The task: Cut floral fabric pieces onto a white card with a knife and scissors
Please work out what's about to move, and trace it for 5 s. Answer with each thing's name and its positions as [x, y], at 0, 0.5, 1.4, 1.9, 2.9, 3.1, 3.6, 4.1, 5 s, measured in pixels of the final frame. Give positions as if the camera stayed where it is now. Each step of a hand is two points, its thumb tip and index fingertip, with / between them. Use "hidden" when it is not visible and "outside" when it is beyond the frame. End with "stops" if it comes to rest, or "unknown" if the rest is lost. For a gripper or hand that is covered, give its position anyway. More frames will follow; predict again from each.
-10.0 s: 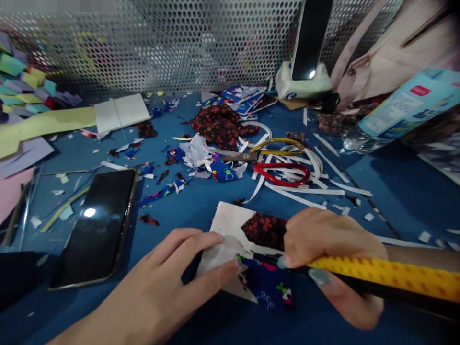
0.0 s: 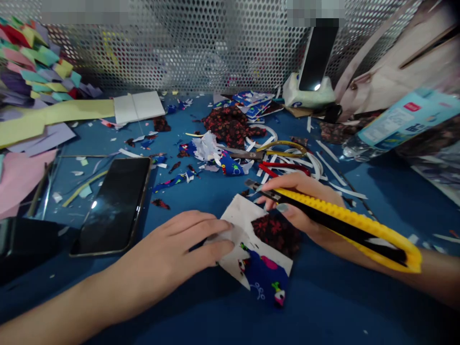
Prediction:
yellow and black utility knife: [341, 222] [346, 241] [330, 267] [341, 251] [319, 257] [323, 267] [343, 270] [344, 273] [341, 274]
white card with floral fabric pieces: [255, 247] [242, 269] [246, 263] [251, 268] [245, 250] [246, 250] [251, 250] stops
left hand: [212, 256]/[232, 248] [198, 240]/[221, 238] [209, 251]/[224, 249] [208, 252]/[226, 249] [211, 272]/[224, 266] [213, 271]/[224, 263] [219, 267]/[226, 259] stops
right hand: [278, 206]/[266, 193] [310, 244]/[280, 239] [292, 273]/[265, 264] [302, 259]/[275, 257] [288, 269]/[261, 255] [281, 276]/[260, 259] [287, 275]/[270, 259] [306, 291]/[277, 277] [299, 277]/[276, 267]

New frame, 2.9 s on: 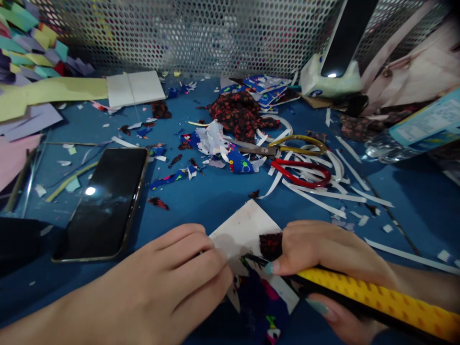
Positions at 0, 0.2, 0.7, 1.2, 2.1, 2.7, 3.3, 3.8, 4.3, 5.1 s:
yellow and black utility knife: [367, 298] [370, 309] [404, 321] [413, 333] [406, 331] [391, 340] outside [399, 344] [402, 333] [420, 339]
left hand: [216, 290]/[230, 280] [218, 289]/[230, 277] [225, 285]/[233, 273] [223, 286]/[233, 273] [224, 287]/[234, 274] [222, 291]/[232, 279] [224, 285]/[232, 273] [223, 287]/[233, 275] stops
right hand: [320, 306]/[280, 279] [306, 309]/[279, 285] [314, 309]/[294, 288] outside/[303, 313] [339, 325]/[300, 298] [341, 326]/[304, 313] [345, 332]/[300, 304] [331, 324]/[297, 309] outside/[305, 316] [361, 343]/[307, 314]

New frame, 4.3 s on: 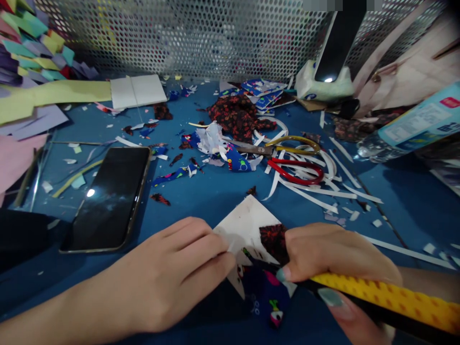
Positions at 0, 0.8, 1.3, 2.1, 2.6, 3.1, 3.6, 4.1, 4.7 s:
yellow and black utility knife: [374, 300] [388, 304] [380, 337] [278, 289] [371, 311] [371, 308] [371, 304] [370, 298] [366, 293]
right hand: [331, 318]/[295, 294] [340, 311]/[297, 293] [334, 333]/[294, 311] [306, 334]/[300, 326] [341, 313]/[297, 290] unknown

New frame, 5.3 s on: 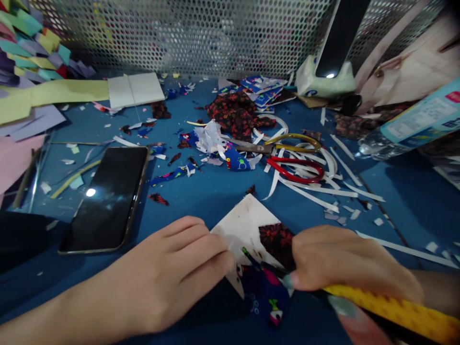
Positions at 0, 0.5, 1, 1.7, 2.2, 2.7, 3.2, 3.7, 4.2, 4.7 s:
yellow and black utility knife: [381, 311] [384, 311] [383, 312] [378, 325] [375, 332] [390, 309] [369, 265] [358, 320] [406, 287] [377, 317]
right hand: [332, 305]/[301, 292] [336, 306]/[302, 299] [334, 318]/[298, 301] unknown

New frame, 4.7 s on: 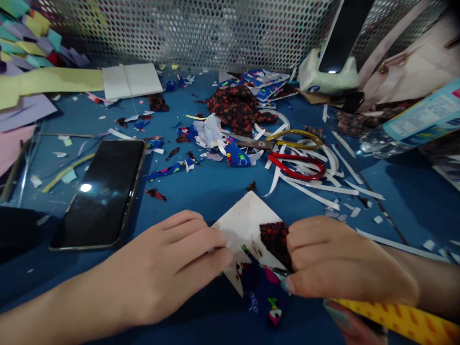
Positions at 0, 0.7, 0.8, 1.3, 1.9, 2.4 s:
yellow and black utility knife: [381, 317] [431, 301] [419, 295] outside [427, 309] outside
right hand: [328, 316]/[296, 303] [328, 297]/[306, 294] [321, 294]/[304, 291] [320, 313]/[304, 312] [324, 300]/[307, 306] [327, 289]/[309, 295]

